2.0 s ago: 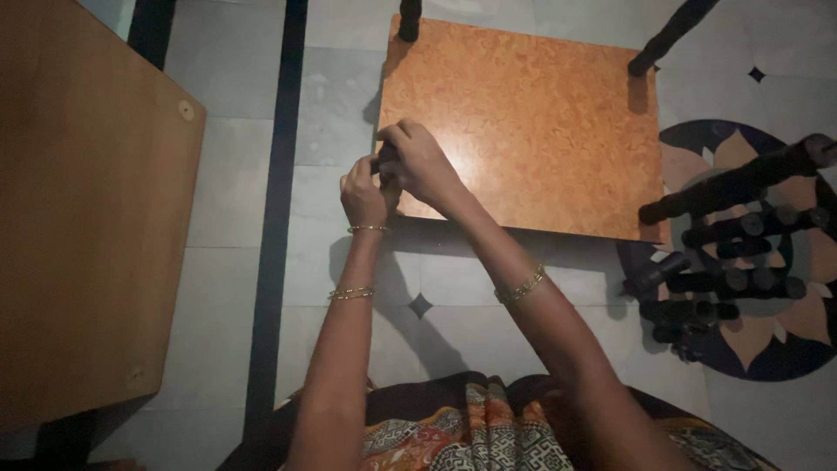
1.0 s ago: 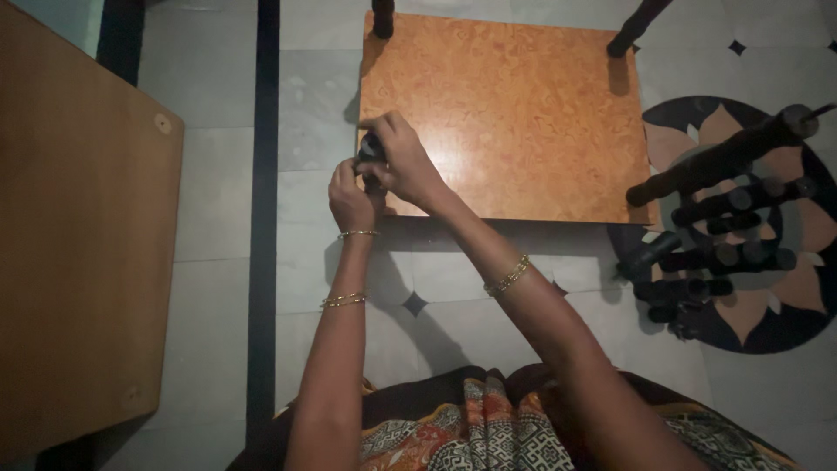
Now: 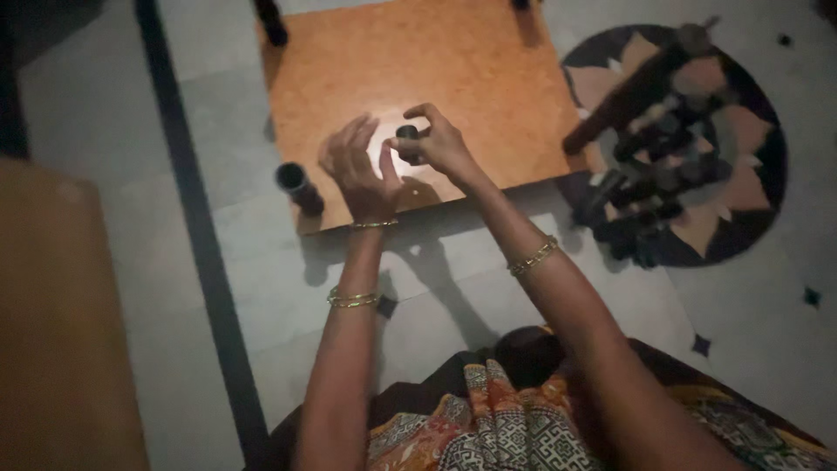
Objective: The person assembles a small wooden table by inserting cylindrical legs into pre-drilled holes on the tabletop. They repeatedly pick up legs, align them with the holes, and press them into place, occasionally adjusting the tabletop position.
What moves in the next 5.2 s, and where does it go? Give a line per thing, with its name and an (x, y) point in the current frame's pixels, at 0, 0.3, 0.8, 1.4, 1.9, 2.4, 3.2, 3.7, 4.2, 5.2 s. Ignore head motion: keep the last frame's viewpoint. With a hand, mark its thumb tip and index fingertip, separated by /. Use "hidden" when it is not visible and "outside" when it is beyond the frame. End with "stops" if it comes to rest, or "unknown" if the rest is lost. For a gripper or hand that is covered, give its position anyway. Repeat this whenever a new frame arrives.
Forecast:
orange wooden tabletop: (418, 105) (418, 105) (418, 105) (413, 102) (406, 99) (390, 114) (395, 120) (370, 111) (384, 127) (384, 127)
small black leg connector cap: (408, 139) (534, 162) hidden hidden hidden hidden hidden hidden hidden hidden
short black leg piece: (595, 203) (595, 203) (595, 203) (595, 203) (595, 203) (595, 203) (595, 203) (595, 203) (595, 203) (635, 71)
left hand: (385, 147)/(371, 126) (470, 180)/(464, 154) (456, 209)/(477, 164) (443, 177)/(471, 152) (425, 181)/(447, 157) (413, 189)/(434, 165) (529, 163)/(520, 136) (511, 179)/(498, 137) (520, 183)/(488, 112) (525, 185)/(490, 112)
right hand: (396, 144)/(411, 120) (522, 161)/(526, 147) (584, 199)/(603, 177) (573, 139)/(582, 128) (545, 149)/(555, 137) (528, 163)/(533, 141) (579, 188)/(580, 159) (560, 226)/(561, 225) (620, 140)/(623, 132) (608, 94)/(630, 65)

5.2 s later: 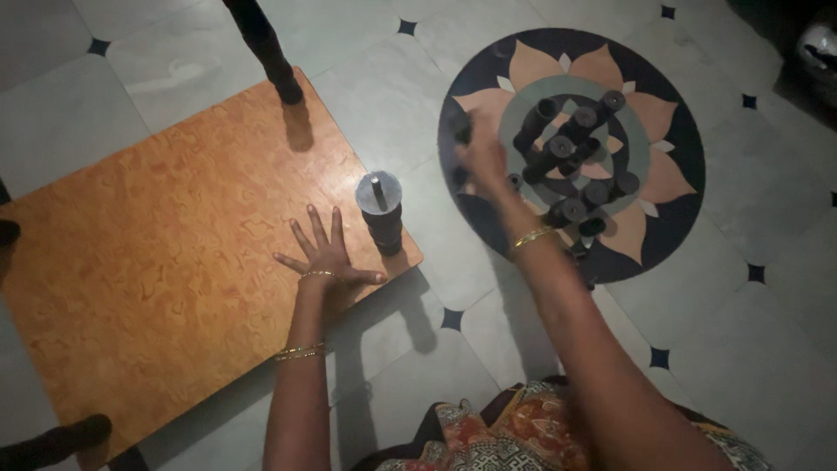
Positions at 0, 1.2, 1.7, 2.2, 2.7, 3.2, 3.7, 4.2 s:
black leg segment with bolt: (381, 205) (381, 205) (377, 236) (385, 235) (391, 231) (386, 225) (388, 234) (373, 235)
left hand: (386, 283)/(331, 210) (380, 288)/(331, 218) (414, 240)/(377, 200) (411, 236)/(393, 209) (411, 230)/(383, 215) (412, 231)/(384, 216) (413, 237)/(384, 219) (403, 229)/(377, 213)
right hand: (462, 149)/(474, 114) (415, 233)/(384, 195) (343, 230)/(367, 201) (374, 253)/(368, 214) (389, 238)/(383, 189) (386, 232)/(367, 199) (394, 232)/(367, 214) (375, 235)/(356, 202)

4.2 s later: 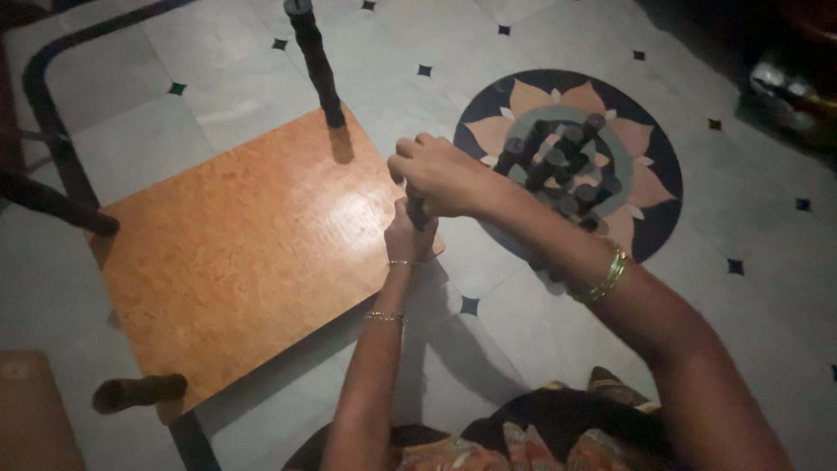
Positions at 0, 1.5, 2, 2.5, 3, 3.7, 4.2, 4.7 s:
black leg segment with bolt: (416, 194) (427, 179) (429, 181) (442, 138) (521, 150) stops
right hand: (416, 199)/(400, 172) (427, 184)/(412, 163) (428, 190)/(416, 166) (461, 141)/(448, 105) (523, 171)/(523, 156) (541, 189)/(543, 178) (434, 188)/(447, 173) (425, 223)/(415, 203)

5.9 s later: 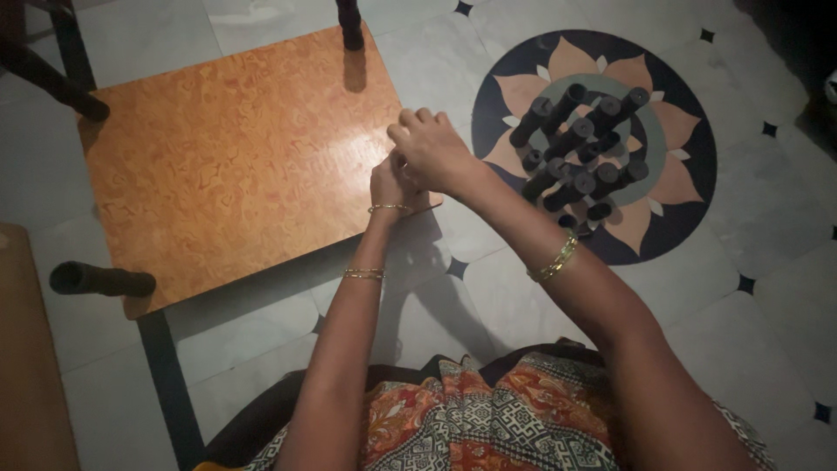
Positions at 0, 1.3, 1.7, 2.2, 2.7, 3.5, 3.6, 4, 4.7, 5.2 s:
left hand: (426, 171)/(413, 148) (427, 162)/(410, 143) (439, 164)/(417, 140) (403, 163)/(398, 144) (387, 168)/(384, 150) (311, 149)/(302, 140) (325, 140)/(319, 132) (385, 121)/(374, 111) (377, 20)/(344, 5) (383, 34)/(366, 10)
right hand: (406, 168)/(403, 140) (516, 202)/(514, 194) (504, 167)/(506, 161) (401, 106)/(408, 89) (401, 146)/(416, 131) outside outside outside outside outside

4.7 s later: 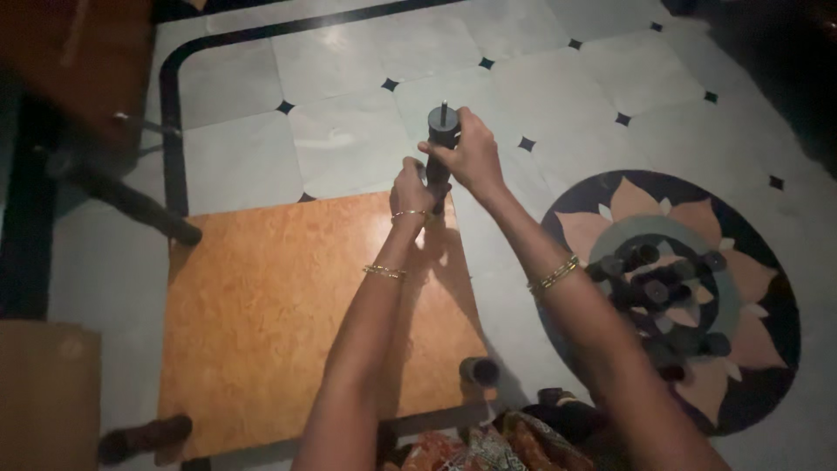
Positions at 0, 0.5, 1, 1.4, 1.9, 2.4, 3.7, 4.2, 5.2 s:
black leg segment with bolt: (442, 140) (443, 142) (442, 144) (441, 144) (441, 145) (437, 142) (439, 134) (465, 106) (601, 217)
left hand: (450, 185)/(419, 171) (452, 190)/(437, 167) (453, 194)/(434, 168) (450, 195)/(433, 171) (450, 197)/(432, 173) (450, 194)/(433, 171) (450, 187)/(432, 169) (451, 187)/(433, 171) (440, 238)/(419, 205)
right hand: (422, 148)/(454, 131) (427, 147)/(437, 126) (425, 145)/(448, 103) (425, 145)/(448, 105) (430, 145)/(441, 104) (431, 143)/(429, 92) (423, 141)/(441, 74) (454, 108)/(482, 59) (603, 201)/(616, 189)

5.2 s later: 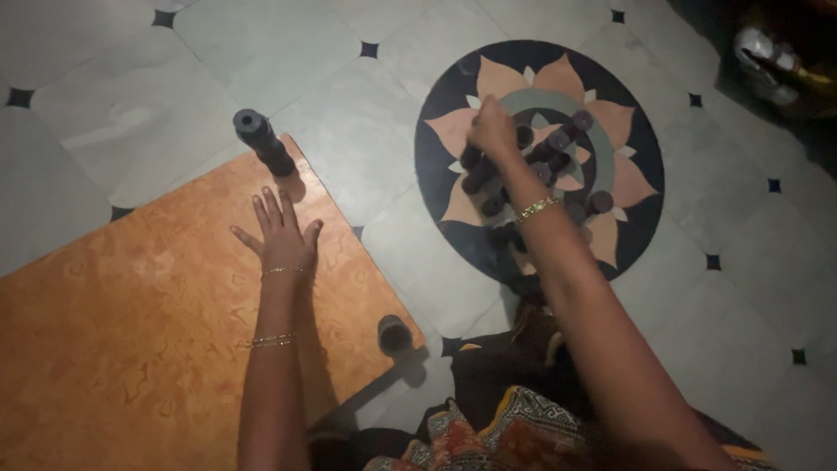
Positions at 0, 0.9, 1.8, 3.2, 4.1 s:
left hand: (319, 219)/(281, 188) (327, 200)/(293, 185) (312, 175)/(285, 162) (304, 174)/(289, 163) (329, 222)/(287, 182)
right hand: (475, 127)/(484, 111) (345, 118)/(359, 106) (294, 149)/(263, 135) (271, 148)/(255, 129) (282, 147)/(260, 131)

